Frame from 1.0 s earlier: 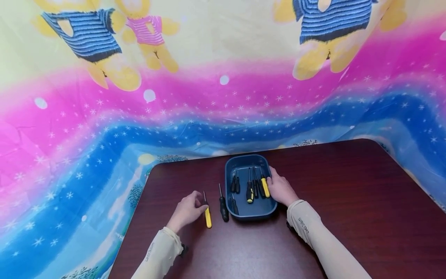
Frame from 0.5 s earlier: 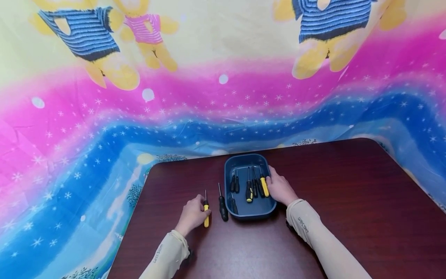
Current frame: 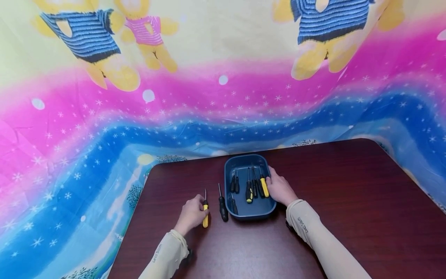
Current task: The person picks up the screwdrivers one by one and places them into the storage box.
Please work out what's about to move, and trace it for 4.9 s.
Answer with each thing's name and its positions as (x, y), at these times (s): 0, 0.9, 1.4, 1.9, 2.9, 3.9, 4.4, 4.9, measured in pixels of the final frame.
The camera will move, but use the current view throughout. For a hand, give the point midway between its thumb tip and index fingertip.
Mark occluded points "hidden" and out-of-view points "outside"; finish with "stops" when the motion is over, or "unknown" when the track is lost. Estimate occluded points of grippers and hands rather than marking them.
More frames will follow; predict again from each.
yellow-handled screwdriver: (206, 212) (206, 200) (212, 192) (219, 186) (239, 181) (242, 185) (244, 189) (245, 189)
left hand: (209, 207) (209, 195) (215, 187) (223, 181) (243, 176) (246, 179) (247, 184) (248, 186)

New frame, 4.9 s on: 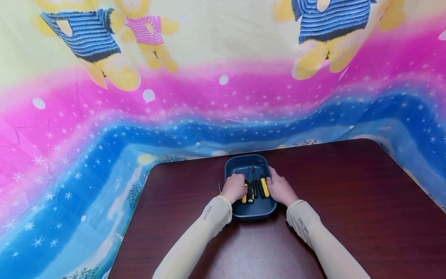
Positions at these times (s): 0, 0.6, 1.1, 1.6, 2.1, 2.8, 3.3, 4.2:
black-handled screwdriver: (222, 205) (222, 205) (222, 205) (223, 204) (220, 205) (213, 191) (220, 181) (236, 178)
left hand: (248, 186) (245, 175) (222, 183) (225, 202) (223, 203) (216, 188) (224, 178) (240, 176)

